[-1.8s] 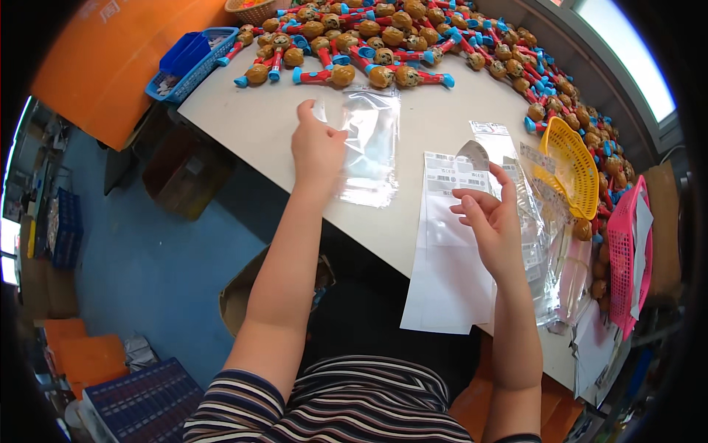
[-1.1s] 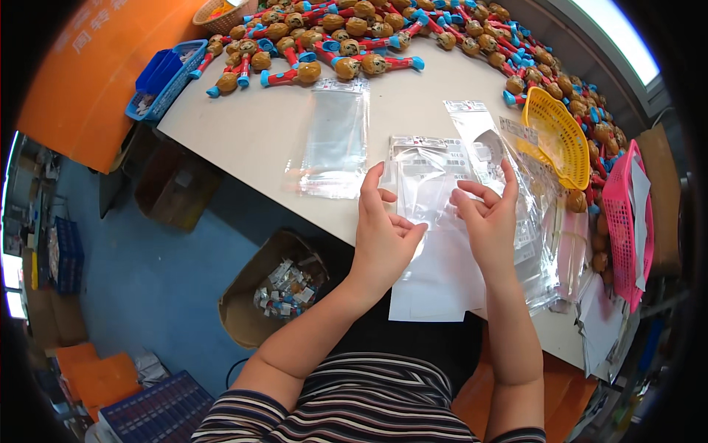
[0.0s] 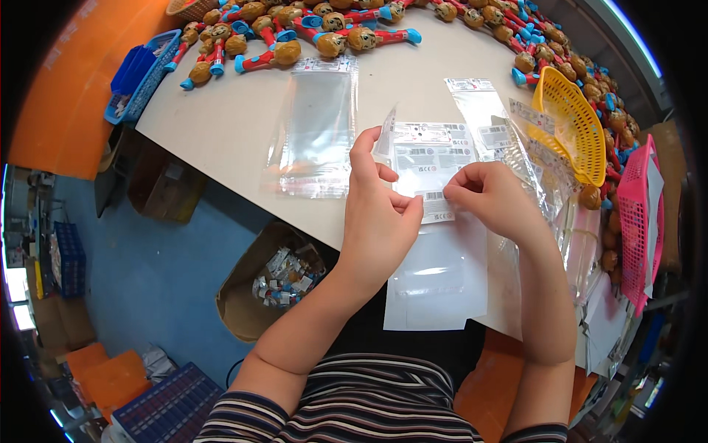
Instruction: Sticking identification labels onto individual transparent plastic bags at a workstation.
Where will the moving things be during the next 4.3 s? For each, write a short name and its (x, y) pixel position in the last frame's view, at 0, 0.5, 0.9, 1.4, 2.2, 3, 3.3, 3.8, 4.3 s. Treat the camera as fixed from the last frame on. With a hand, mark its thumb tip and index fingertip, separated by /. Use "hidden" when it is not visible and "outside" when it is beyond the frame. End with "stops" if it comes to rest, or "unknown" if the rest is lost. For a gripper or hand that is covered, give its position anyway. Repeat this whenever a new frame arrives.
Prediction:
transparent plastic bag: (428, 208) (428, 208) (428, 208) (428, 208) (436, 212) (539, 233) stops
transparent plastic bag: (319, 130) (319, 130) (319, 130) (319, 130) (319, 130) (319, 130) (319, 130) (321, 126) (356, 148)
barcode label: (436, 206) (435, 208) (435, 208) (433, 209) (436, 213) (549, 225) (544, 230) stops
barcode label: (385, 134) (392, 134) (396, 135) (398, 135) (390, 136) (440, 186) (458, 219) (278, 125) (274, 135)
left hand: (418, 200)/(370, 134) (414, 199)/(380, 135) (413, 199)/(385, 135) (411, 199)/(390, 134) (418, 209)/(385, 137) (423, 192)/(410, 172) (442, 209)/(441, 209) (310, 154)/(267, 123) (327, 169)/(265, 142)
right hand: (450, 195)/(455, 199) (447, 194)/(453, 199) (448, 194)/(453, 198) (446, 195)/(451, 199) (447, 223)/(442, 189) (567, 245)/(575, 235) (491, 231)/(498, 204) (376, 161)/(394, 146) (386, 148)/(391, 164)

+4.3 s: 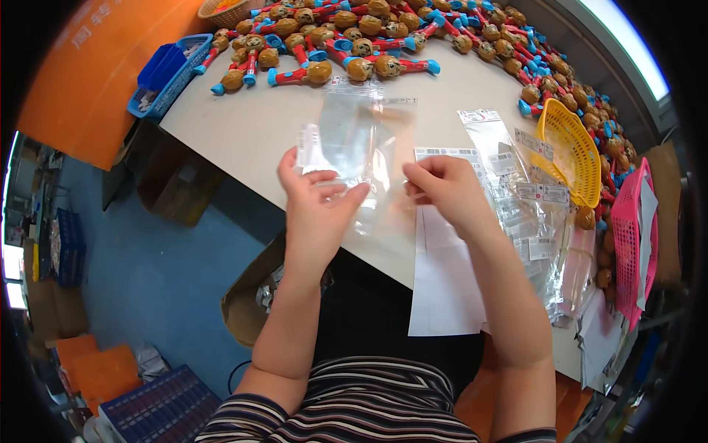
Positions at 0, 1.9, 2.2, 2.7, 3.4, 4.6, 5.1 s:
transparent plastic bag: (382, 166) (441, 230) (441, 230) (440, 230) (443, 233) (551, 260) (559, 272)
barcode label: (310, 147) (441, 232) (441, 232) (438, 234) (441, 235) hidden hidden
barcode label: hidden hidden hidden hidden hidden (439, 177) (428, 187)
barcode label: hidden hidden hidden hidden hidden (479, 177) (467, 187)
pile of labeled transparent bags: (512, 190) (512, 190) (512, 190) (512, 190) (512, 190) (512, 190) (526, 201)
left hand: (356, 183)/(299, 152) (428, 234)/(412, 207) (428, 234)/(413, 207) (424, 236)/(415, 214) (429, 255)/(445, 218) (349, 162)/(318, 138) (448, 317)/(469, 278)
right hand: (409, 168)/(411, 183) (460, 225)/(464, 233) (460, 227)/(463, 234) (460, 231)/(470, 228) (454, 247)/(461, 213) (523, 274)/(540, 240) (525, 263)/(533, 242)

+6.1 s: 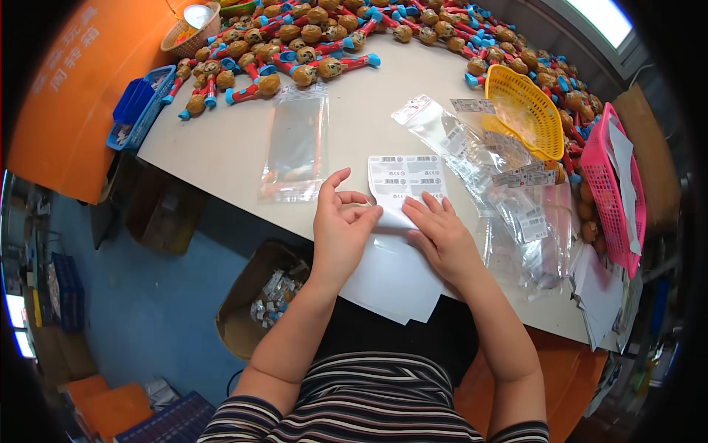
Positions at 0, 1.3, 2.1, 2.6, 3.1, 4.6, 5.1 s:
barcode label: (388, 183) (393, 172) (406, 171) (407, 173) (402, 173) (414, 168) (519, 140)
barcode label: (425, 183) (429, 178) (437, 174) (432, 169) (427, 170) hidden (479, 156)
white label sheet with barcodes: (400, 235) (405, 231) (409, 223) (405, 222) (396, 227) (401, 220) (404, 208)
blank white backing sheet: (382, 249) (395, 245) (364, 230) stops
left hand: (379, 210)/(350, 174) (395, 185)/(348, 145) (393, 190)/(369, 147) (387, 194)/(363, 155) (384, 201)/(363, 159) (373, 200)/(355, 179) (360, 191)/(343, 181)
right hand: (410, 235)/(408, 207) (404, 243)/(408, 203) (404, 191)/(404, 179) (407, 192)/(408, 181) (399, 197)/(400, 189) (426, 160)/(420, 163) (538, 147)/(528, 137)

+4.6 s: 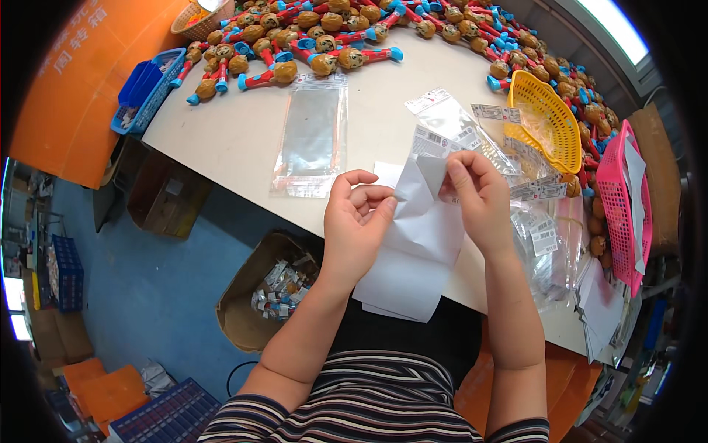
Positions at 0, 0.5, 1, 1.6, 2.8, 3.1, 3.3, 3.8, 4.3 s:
transparent plastic bag: hidden (315, 134) (315, 134) (312, 134) (430, 201) (423, 202) stops
barcode label: (434, 169) (540, 150) (578, 197) (531, 224) (429, 236) (430, 245) (439, 244) (508, 193) (458, 225)
barcode label: hidden (499, 162) (545, 209) (490, 247) (405, 238) (407, 243) (418, 257) (388, 183) (370, 169)
left hand: (394, 201)/(375, 177) (379, 190)/(361, 178) (295, 145)/(261, 120) (268, 143)/(251, 117) (415, 238)/(397, 202) (416, 246)/(409, 208) (421, 253)/(419, 212) (413, 232)/(385, 171) (401, 215)/(356, 163)
right hand: (450, 164)/(443, 167) (559, 160)/(550, 149) (594, 218)/(589, 192) (551, 245)/(538, 211) (424, 270)/(429, 250) (470, 246)/(478, 198) (461, 246)/(443, 222) (513, 205)/(512, 197) (465, 262)/(478, 237)

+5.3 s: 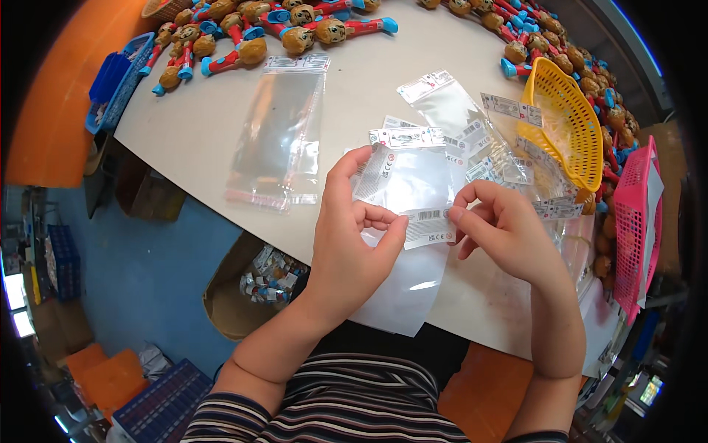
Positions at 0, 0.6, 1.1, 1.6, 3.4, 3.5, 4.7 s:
transparent plastic bag: (407, 216) (407, 216) (407, 216) (407, 216) (461, 211) (462, 212) (465, 196)
transparent plastic bag: (274, 133) (274, 133) (274, 133) (274, 133) (372, 180) (369, 191) (393, 198)
barcode label: (428, 227) (425, 214) (423, 215) (417, 216) (468, 207) (469, 207) hidden
barcode label: (375, 172) (376, 161) (383, 159) (347, 151) (336, 172) (344, 178) (419, 228)
left hand: (403, 223)/(364, 152) (402, 210)/(364, 138) (405, 210)/(379, 137) (396, 201)/(364, 129) (379, 221)/(329, 165) (383, 226)/(336, 169) (338, 250)/(298, 176)
right hand: (453, 214)/(457, 220) (444, 202)/(449, 209) (442, 203)/(449, 208) (401, 248)/(419, 193) (455, 236)/(474, 200) (456, 233)/(471, 199) (456, 233)/(455, 229)

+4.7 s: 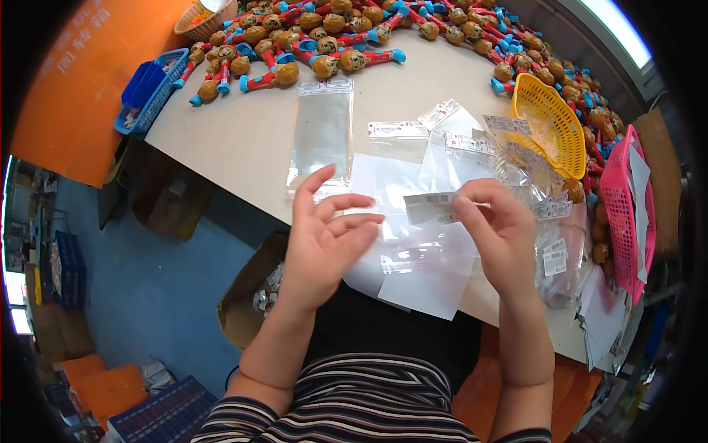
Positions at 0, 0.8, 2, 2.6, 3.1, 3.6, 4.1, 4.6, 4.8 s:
transparent plastic bag: (406, 205) (406, 205) (406, 205) (406, 205) (442, 206) (491, 236) (526, 243) (534, 241) (537, 237)
barcode label: (431, 207) (407, 191) (406, 192) (414, 186) hidden hidden hidden hidden hidden
white label sheet with barcodes: (437, 233) (437, 233) (437, 233) (437, 233) (437, 233) (445, 226) (443, 204) stops
pile of labeled transparent bags: (515, 186) (515, 186) (515, 186) (515, 186) (515, 186) (515, 186) (533, 202) stops
left hand: (369, 222)/(333, 170) (391, 193)/(372, 166) (392, 198)/(379, 175) (410, 226)/(400, 178) (392, 208)/(377, 167) (430, 216)/(417, 177) (417, 191)/(405, 163) (435, 197)/(419, 156) (445, 195)/(426, 154)
right hand: (460, 206)/(459, 204) (424, 182)/(426, 188) (423, 187)/(437, 175) (435, 205)/(442, 175) (473, 200)/(473, 184) (464, 256)/(480, 218) (504, 245)/(517, 220) (491, 239)/(514, 217) (499, 234)/(521, 213)

